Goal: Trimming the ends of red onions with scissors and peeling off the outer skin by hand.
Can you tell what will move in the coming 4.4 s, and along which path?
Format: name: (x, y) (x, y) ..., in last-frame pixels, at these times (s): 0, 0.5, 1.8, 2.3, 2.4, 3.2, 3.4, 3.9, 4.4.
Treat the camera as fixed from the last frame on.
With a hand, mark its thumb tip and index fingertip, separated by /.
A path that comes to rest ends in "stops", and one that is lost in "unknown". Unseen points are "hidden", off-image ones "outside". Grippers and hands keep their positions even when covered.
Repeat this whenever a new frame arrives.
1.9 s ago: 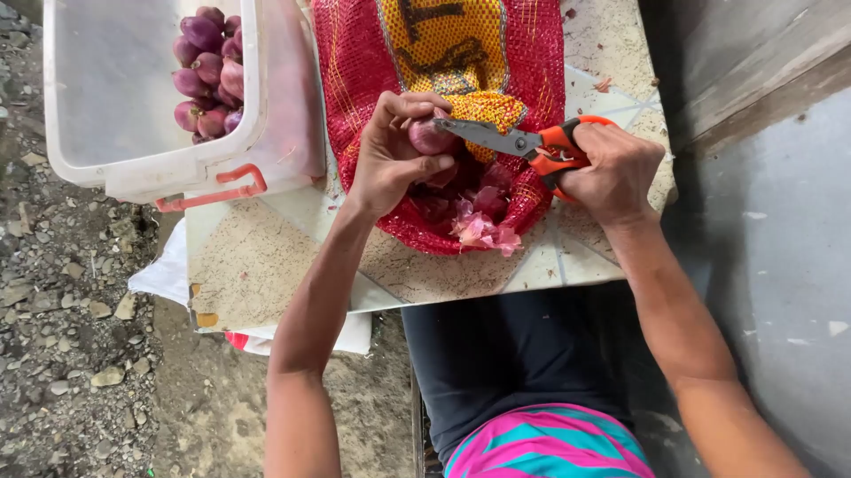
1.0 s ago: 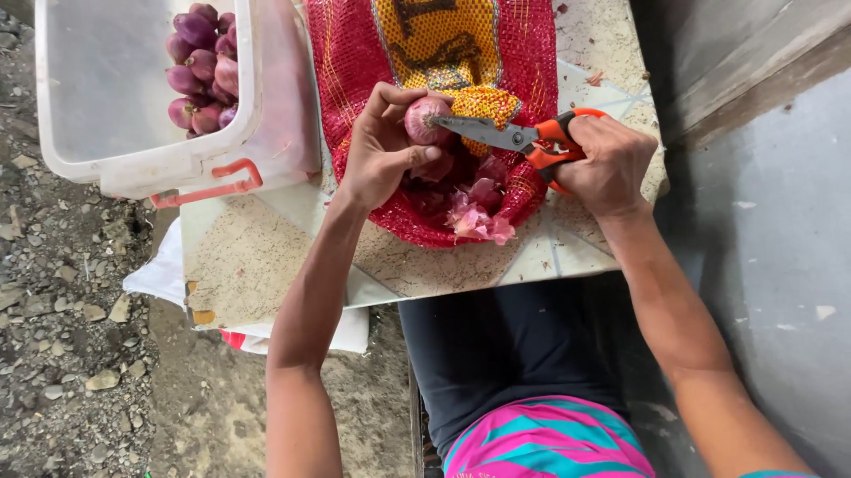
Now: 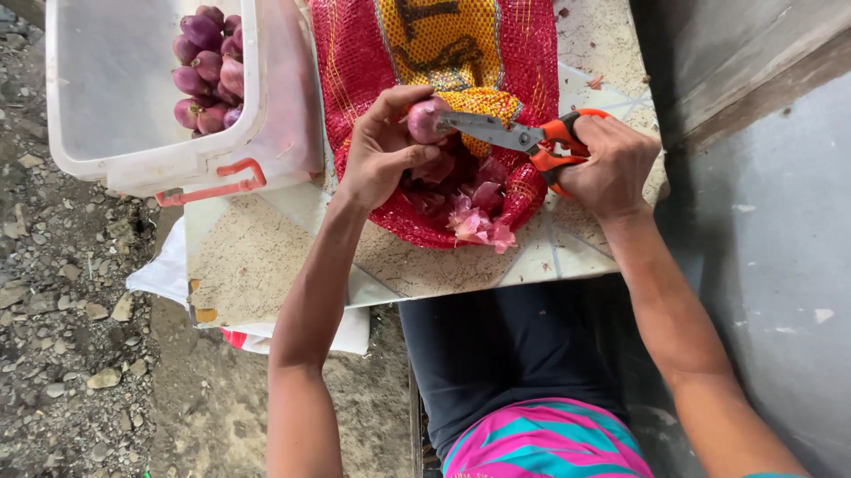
orange-handled scissors: (529, 139) (525, 136) (527, 143) (526, 140) (525, 139) (538, 97) stops
small red onion: (428, 121) (424, 120) (424, 120) (433, 128) (432, 128) (431, 121) (427, 120) (434, 142) (438, 148)
left hand: (435, 154)/(426, 95) (435, 150)/(430, 81) (427, 144)/(410, 97) (437, 150)/(417, 107) (434, 148)/(414, 103) (430, 145)/(418, 106) (427, 145)/(411, 104) (441, 169)/(417, 126) (448, 172)/(430, 124)
right hand: (554, 136)/(553, 137) (542, 141)/(550, 130) (539, 141)/(560, 146) (548, 145)/(563, 149) (550, 143)/(567, 151) (550, 153)/(593, 131) (567, 107)/(593, 70) (459, 145)/(457, 131) (461, 138)/(461, 143)

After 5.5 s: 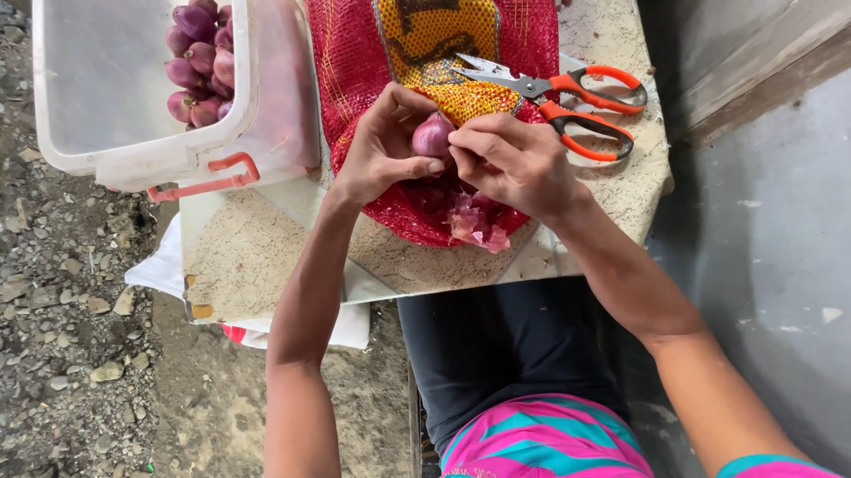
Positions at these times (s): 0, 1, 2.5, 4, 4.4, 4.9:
left hand: (440, 169)/(429, 113) (417, 163)/(405, 106) (433, 178)/(421, 121) (438, 176)/(422, 127) (437, 173)/(415, 121) (442, 169)/(416, 123)

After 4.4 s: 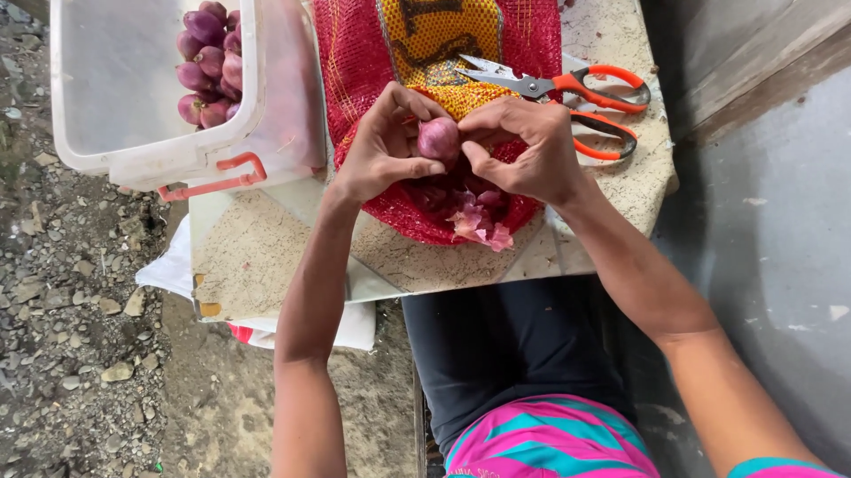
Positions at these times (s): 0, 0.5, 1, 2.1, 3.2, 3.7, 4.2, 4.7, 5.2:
left hand: (441, 171)/(420, 119) (446, 167)/(420, 121) (450, 172)/(434, 113) (441, 176)/(426, 124) (441, 168)/(437, 120) (445, 172)/(444, 114) (439, 164)/(431, 108) stops
right hand: (468, 142)/(462, 124) (461, 135)/(461, 131) (474, 129)/(473, 133) (475, 138)/(474, 138) (461, 137)/(463, 139) (479, 120)/(479, 124) (452, 141)/(453, 125) (458, 130)/(460, 130) (467, 124)/(471, 127)

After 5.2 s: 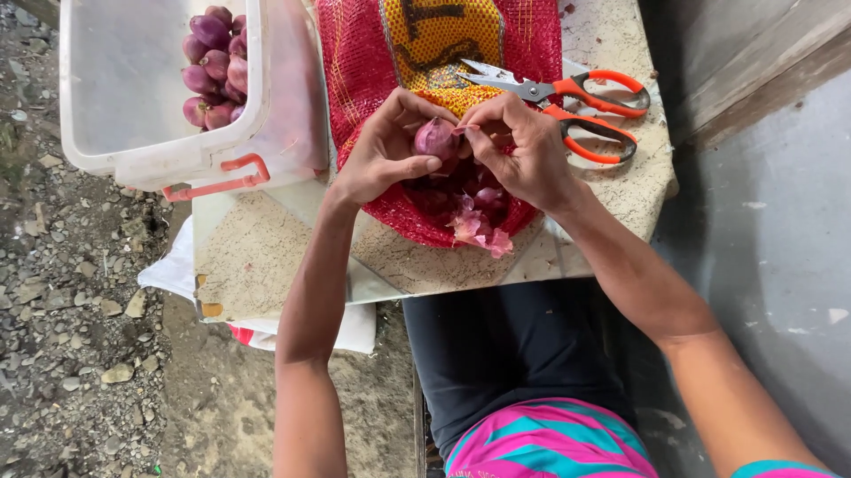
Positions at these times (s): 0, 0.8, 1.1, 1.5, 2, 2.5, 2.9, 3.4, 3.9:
left hand: (440, 162)/(437, 110) (414, 158)/(430, 119) (427, 162)/(448, 119) (438, 163)/(440, 126) (435, 153)/(437, 124) (440, 154)/(440, 132) (440, 171)/(441, 134) (434, 165)/(446, 113) (442, 162)/(448, 111)
right hand: (469, 125)/(473, 128) (482, 120)/(487, 125) (463, 147)/(463, 124) (463, 143)/(460, 129) (462, 152)/(458, 129) (461, 148)/(463, 142) (468, 145)/(468, 153) (453, 153)/(456, 128) (461, 133)/(461, 139)

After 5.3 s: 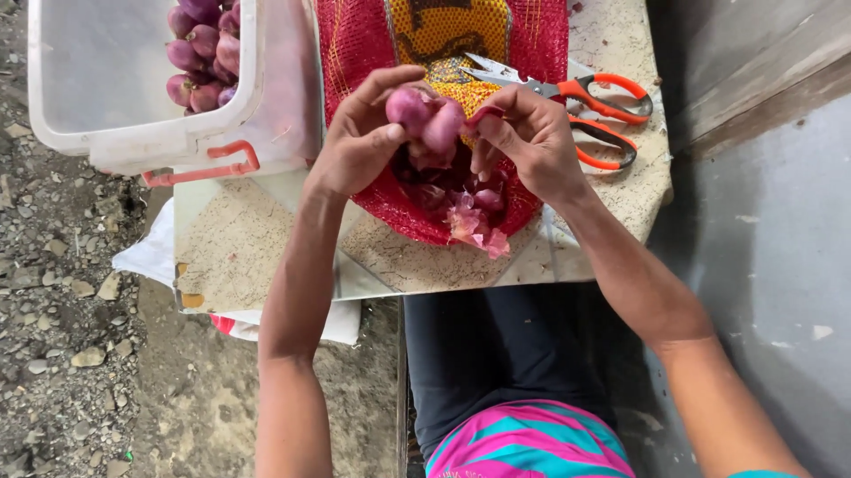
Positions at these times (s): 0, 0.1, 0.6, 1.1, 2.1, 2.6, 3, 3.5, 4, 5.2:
orange-handled scissors: (547, 92) (547, 92) (547, 92) (547, 92) (580, 84) (509, 126) (505, 118) (505, 120) (514, 119) (515, 136)
small red onion: (410, 109) (404, 109) (430, 112) (412, 97) (386, 93) (384, 96) (398, 106) (404, 102) (413, 99) (389, 85)
left hand: (402, 132)/(414, 81) (393, 130)/(403, 79) (420, 127)/(437, 92) (387, 124)/(421, 73) (372, 80)/(414, 83) (355, 77)/(409, 83) (410, 121)/(422, 87) (393, 88)/(423, 53) (396, 93)/(424, 56) (395, 113)/(381, 66)
right hand: (481, 126)/(476, 126) (484, 123)/(481, 125) (446, 180)/(475, 90) (595, 114)/(608, 102) (611, 126)/(641, 76) (540, 160)/(580, 105) (541, 146)/(573, 104) (534, 138)/(563, 107) (554, 136)/(573, 111) (529, 144)/(577, 121)

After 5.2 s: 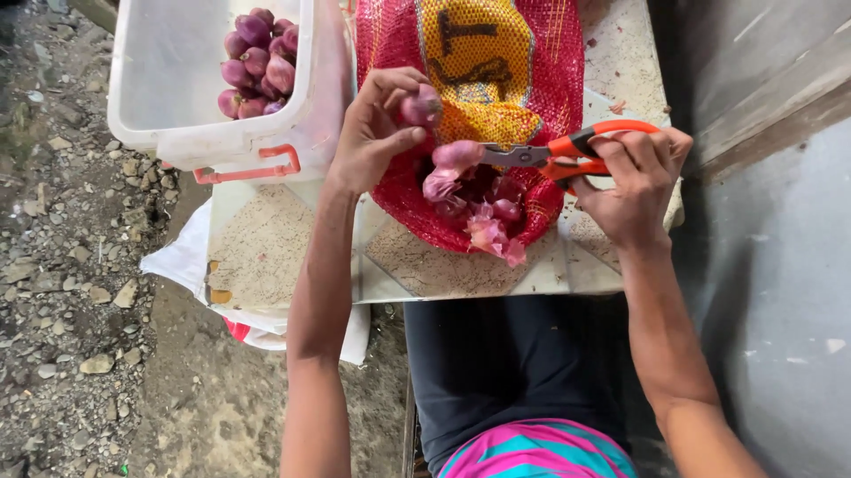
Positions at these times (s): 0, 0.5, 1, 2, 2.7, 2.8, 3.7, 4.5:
orange-handled scissors: (532, 157) (540, 145) (538, 149) (540, 153) (569, 138) (562, 135) (529, 141) (521, 151)
small red onion: (420, 106) (434, 115) (451, 135) (446, 126) (446, 129) (445, 130) (441, 119) (446, 131)
left hand: (424, 132)/(414, 90) (439, 145)/(438, 90) (457, 160)/(456, 105) (444, 154)/(435, 103) (447, 145)/(456, 97) (448, 148)/(456, 97) (441, 144)/(449, 92) (451, 166)/(457, 99)
right hand: (544, 165)/(589, 145) (543, 166)/(590, 144) (549, 159)/(587, 141) (546, 168)/(576, 149) (565, 153)/(598, 140) (570, 149)/(605, 139) (542, 160)/(560, 136) (539, 159)/(563, 142)

